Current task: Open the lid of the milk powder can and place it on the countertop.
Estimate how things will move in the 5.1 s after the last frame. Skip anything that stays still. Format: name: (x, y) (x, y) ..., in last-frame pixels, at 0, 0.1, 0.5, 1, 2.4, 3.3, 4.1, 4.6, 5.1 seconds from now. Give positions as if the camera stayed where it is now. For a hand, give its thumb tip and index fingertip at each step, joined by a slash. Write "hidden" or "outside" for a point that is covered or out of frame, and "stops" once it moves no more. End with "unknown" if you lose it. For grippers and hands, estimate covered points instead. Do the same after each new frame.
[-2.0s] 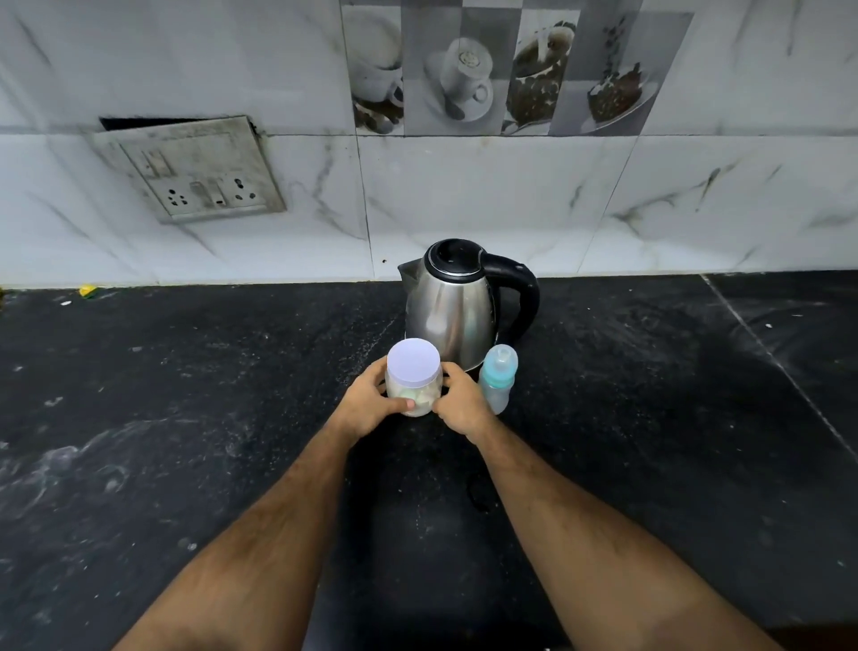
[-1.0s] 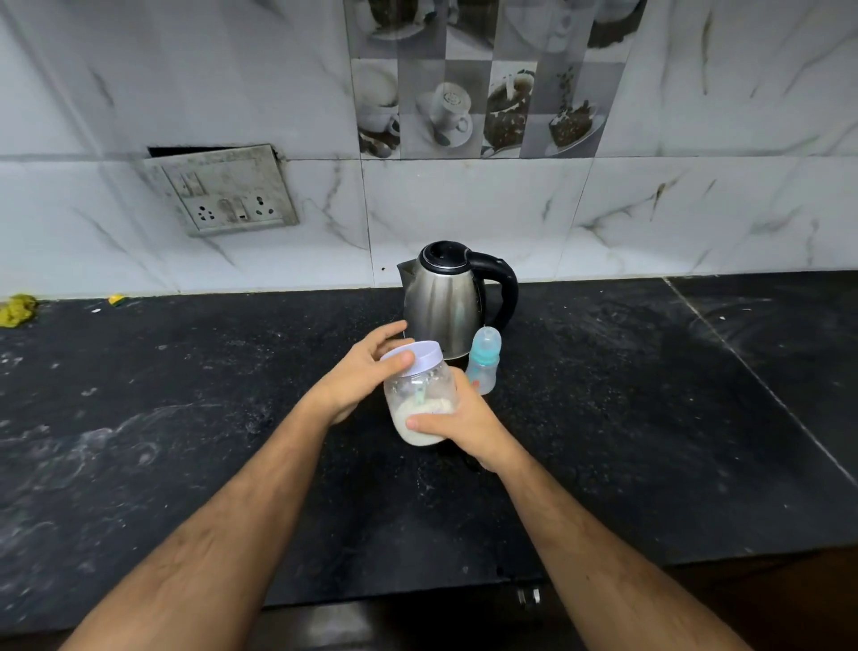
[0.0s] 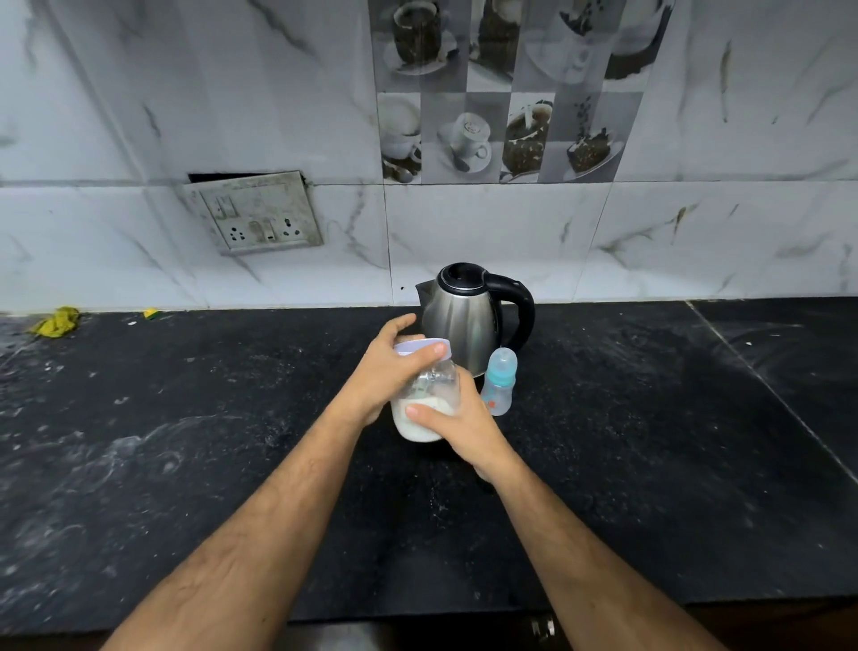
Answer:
clear jar of milk powder: (425, 400) (426, 400) (420, 403) (426, 404) (431, 410) (426, 420) (416, 421) (365, 412) (367, 410)
lavender jar lid: (422, 349) (424, 353) (413, 356) (421, 355) (347, 377) (324, 418) (313, 429) stops
small mint measuring spoon: (421, 402) (420, 401) (415, 397) (424, 395) (434, 387) (427, 402) (418, 403) (366, 396) (370, 396)
left hand: (449, 347)/(420, 317) (426, 335)/(411, 319) (420, 355)/(408, 324) (422, 372)/(398, 326) (371, 388)/(340, 358) (310, 399)/(322, 409) (309, 432)/(292, 445) (299, 441)/(280, 442) (326, 448)/(322, 446)
right hand: (405, 413)/(430, 371) (417, 416)/(426, 377) (405, 419)/(426, 377) (412, 418)/(437, 375) (430, 435)/(437, 405) (413, 446)/(438, 400) (401, 453)/(426, 407) (352, 440)/(377, 398) (391, 441)/(423, 399)

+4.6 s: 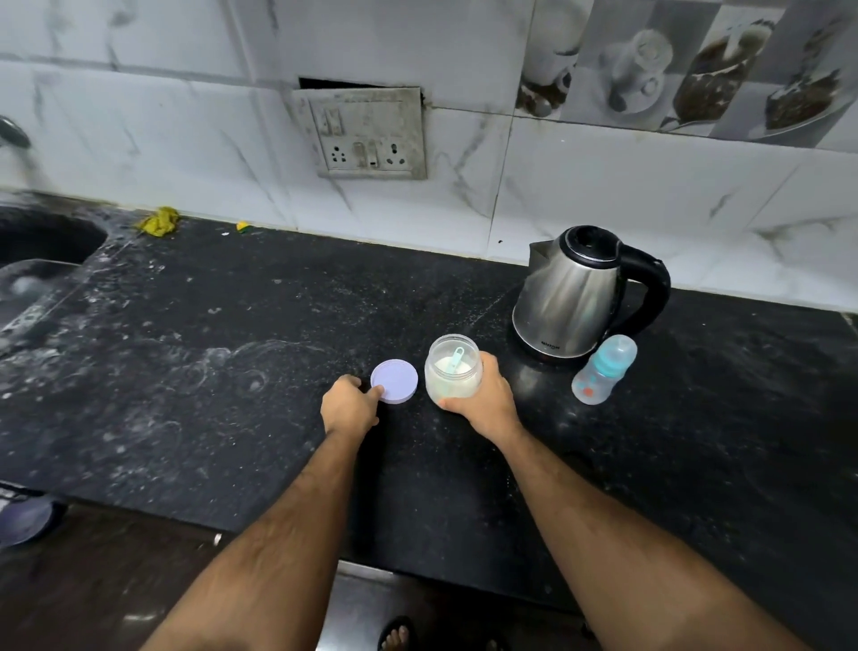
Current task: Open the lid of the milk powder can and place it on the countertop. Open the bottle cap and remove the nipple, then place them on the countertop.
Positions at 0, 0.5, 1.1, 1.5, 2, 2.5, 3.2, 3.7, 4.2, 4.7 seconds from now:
clear baby bottle: (595, 384) (595, 384) (595, 384) (594, 386) (602, 436) (593, 456) (664, 476) (703, 476) (685, 466) (632, 459)
clear bottle cap: (618, 350) (618, 350) (618, 350) (614, 352) (628, 377) (613, 393) (628, 387) (633, 397) stops
nipple with turquoise ring: (610, 364) (610, 364) (610, 364) (606, 367) (617, 397) (607, 417) (693, 445) (730, 446) (705, 426) (653, 407)
left hand: (379, 388)/(359, 385) (409, 404)/(404, 400) (565, 395)/(557, 380) (588, 382)/(569, 358) (625, 387)/(631, 365) (612, 398)/(612, 383) (633, 396)/(618, 364) (635, 413)/(626, 376) (637, 393)/(614, 363) (673, 411)/(687, 423)
right hand: (438, 402)/(467, 362) (477, 411)/(515, 372) (596, 399)/(629, 383) (585, 392)/(603, 377) (594, 438)/(590, 415) (580, 450)/(583, 426) (644, 468)/(672, 452) (683, 468)/(712, 451) (668, 456)/(686, 437) (617, 449)/(598, 440)

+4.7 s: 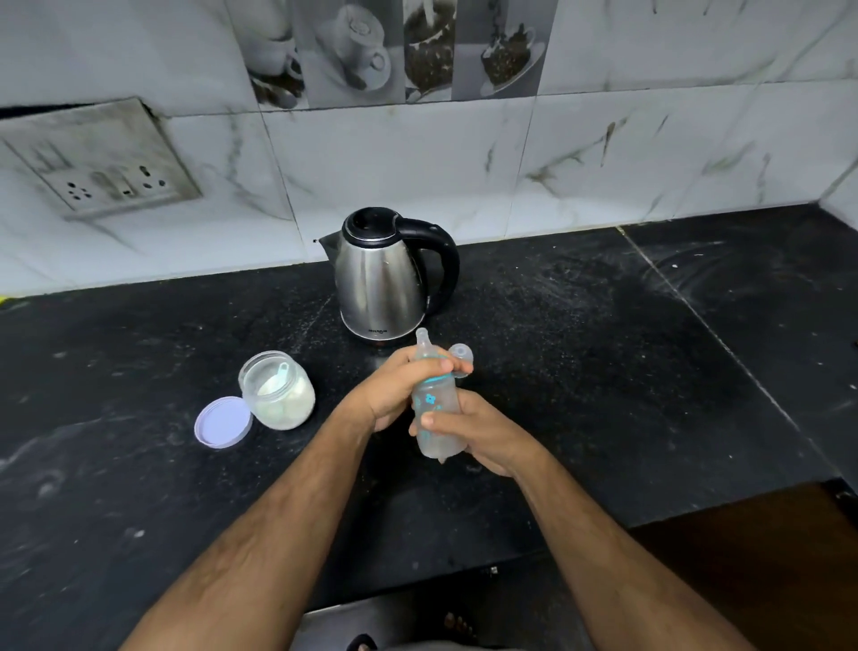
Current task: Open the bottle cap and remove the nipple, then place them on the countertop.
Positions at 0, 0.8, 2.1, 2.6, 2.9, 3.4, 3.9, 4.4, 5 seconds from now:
clear baby bottle: (438, 419) (417, 394) (417, 403) (404, 412) (414, 403) (437, 405) (486, 393) (478, 395) (408, 404)
nipple with turquoise ring: (430, 368) (393, 355) (407, 362) (391, 376) (399, 369) (401, 362) (420, 369) (424, 373) (415, 371)
left hand: (455, 364)/(468, 370) (421, 361)/(426, 364) (397, 368)/(413, 346) (410, 366)/(401, 328) (398, 374)/(395, 340) (416, 359)/(409, 365) (434, 384)/(421, 369) (435, 389)/(425, 369) (378, 418)/(383, 398)
right hand: (419, 416)/(411, 411) (409, 395)/(425, 392) (396, 408)/(417, 386) (385, 422)/(406, 397) (399, 419)/(416, 392) (417, 428)/(442, 394) (461, 415)/(485, 383) (461, 418)/(476, 388) (397, 428)/(407, 398)

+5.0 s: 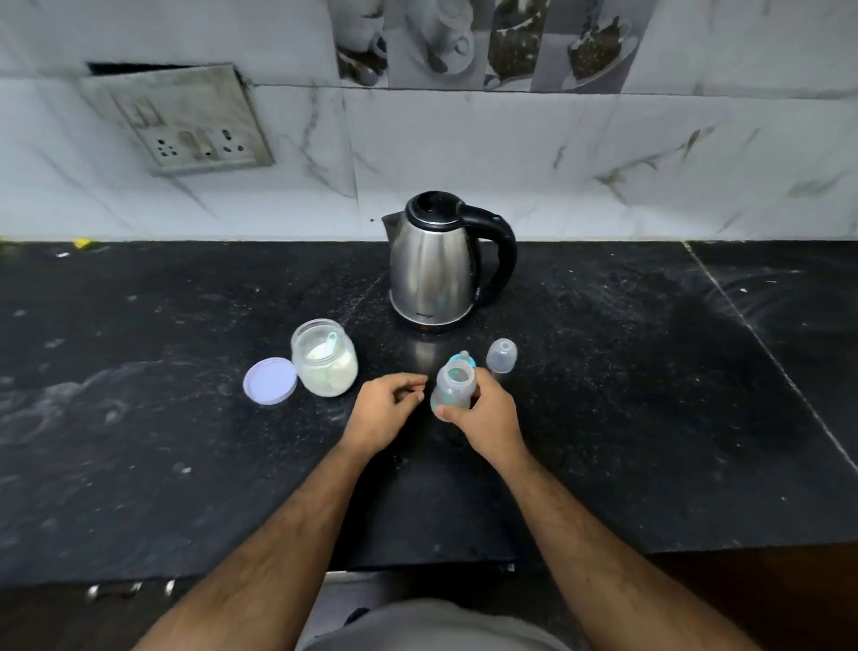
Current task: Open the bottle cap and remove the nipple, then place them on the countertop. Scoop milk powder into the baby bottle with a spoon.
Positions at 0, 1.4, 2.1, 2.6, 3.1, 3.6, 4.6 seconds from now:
clear jar of milk powder: (324, 360) (329, 356) (337, 358) stops
clear baby bottle: (453, 389) (385, 395) stops
small mint measuring spoon: (327, 344) (337, 342) (345, 341) (351, 341) hidden hidden (358, 340)
left hand: (420, 399)/(426, 380) (349, 373)/(326, 329) (358, 379)/(338, 324) (353, 381)/(338, 322) stops
right hand: (438, 411)/(451, 384) (349, 327)/(335, 331) (358, 333)/(358, 329) (363, 323)/(356, 324) (357, 334)/(354, 334) (363, 342)/(365, 352) (380, 333)/(374, 336)

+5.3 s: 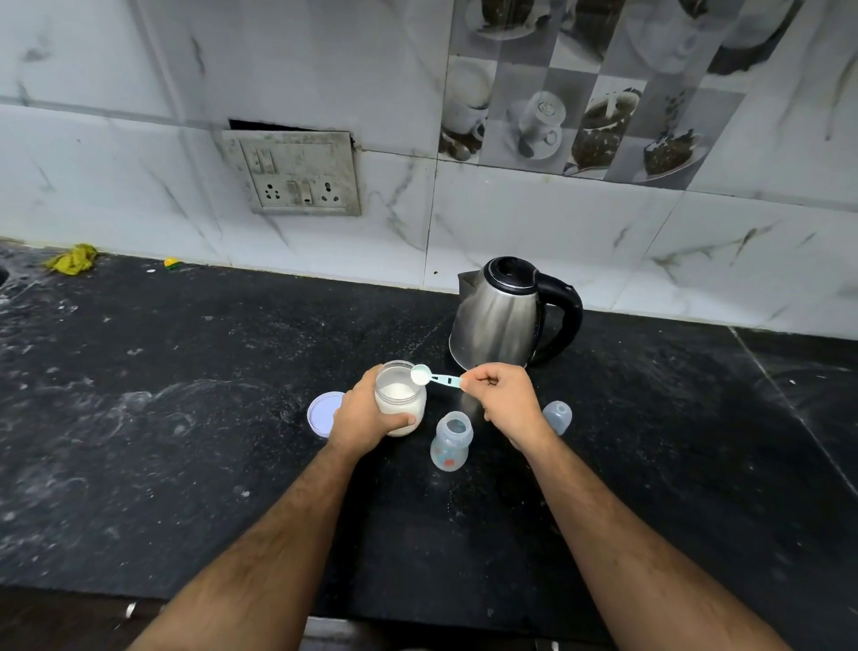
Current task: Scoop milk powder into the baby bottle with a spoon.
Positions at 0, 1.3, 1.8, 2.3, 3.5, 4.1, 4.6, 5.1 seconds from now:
small mint measuring spoon: (436, 378) (472, 428) (474, 424) (476, 419) (407, 374) (402, 399) (404, 385) (404, 385)
left hand: (414, 422)/(394, 370) (459, 455)/(456, 418) (459, 455)/(452, 416) (452, 457)/(435, 414) (382, 418)/(369, 398) (389, 423)/(361, 384) (415, 453)/(412, 438) (462, 461)/(451, 422)
right hand: (465, 383)/(460, 384) (495, 443)/(491, 437) (499, 439)/(496, 433) (503, 434)/(497, 429) (429, 368)/(423, 377) (411, 380)/(401, 390) (489, 406)/(468, 403) (494, 456)/(475, 438)

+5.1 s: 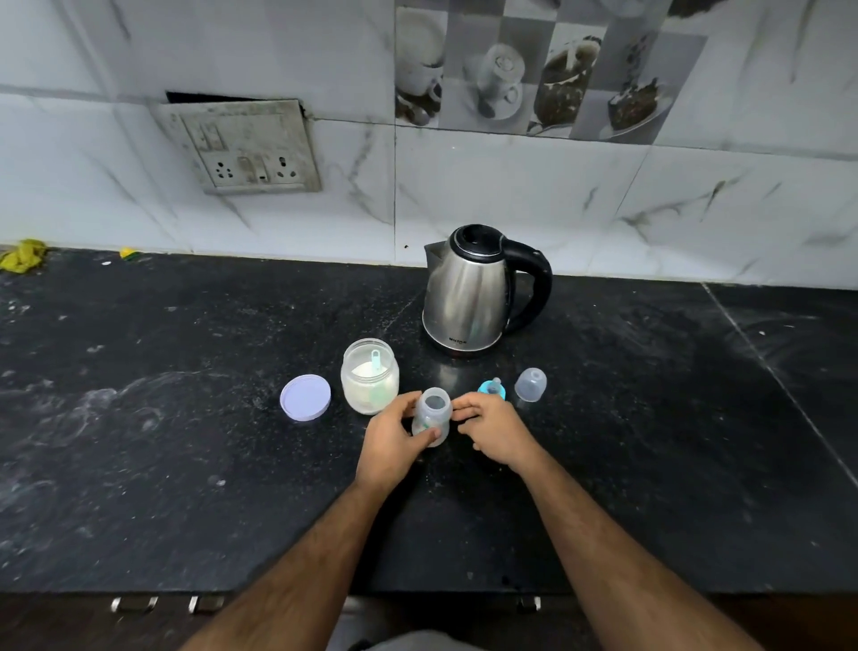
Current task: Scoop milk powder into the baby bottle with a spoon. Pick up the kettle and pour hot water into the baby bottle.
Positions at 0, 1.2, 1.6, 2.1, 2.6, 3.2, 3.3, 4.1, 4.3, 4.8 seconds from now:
clear baby bottle: (430, 417) (443, 402) (442, 403) (443, 404) (442, 419) (437, 434) (436, 435) (432, 430) (437, 431) (441, 429)
steel electric kettle: (469, 290) (468, 290) (468, 291) (510, 254) (569, 343) (555, 443) (554, 443) (554, 436) (559, 436) (558, 430)
left hand: (437, 435)/(425, 397) (460, 418)/(447, 388) (455, 422)/(446, 386) (457, 424)/(444, 391) (454, 442)/(441, 402) (449, 454)/(434, 417) (447, 455)/(435, 417) (441, 454)/(434, 407) (445, 455)/(440, 408) (447, 452)/(447, 408)
right hand: (469, 427)/(450, 411) (520, 292)/(521, 285) (519, 295)/(524, 290) (580, 257)/(587, 255) (662, 330)/(683, 337) (627, 421)/(644, 432) (627, 420)/(638, 428) (604, 390)/(610, 391) (605, 385)/(617, 390) (596, 375)/(605, 379)

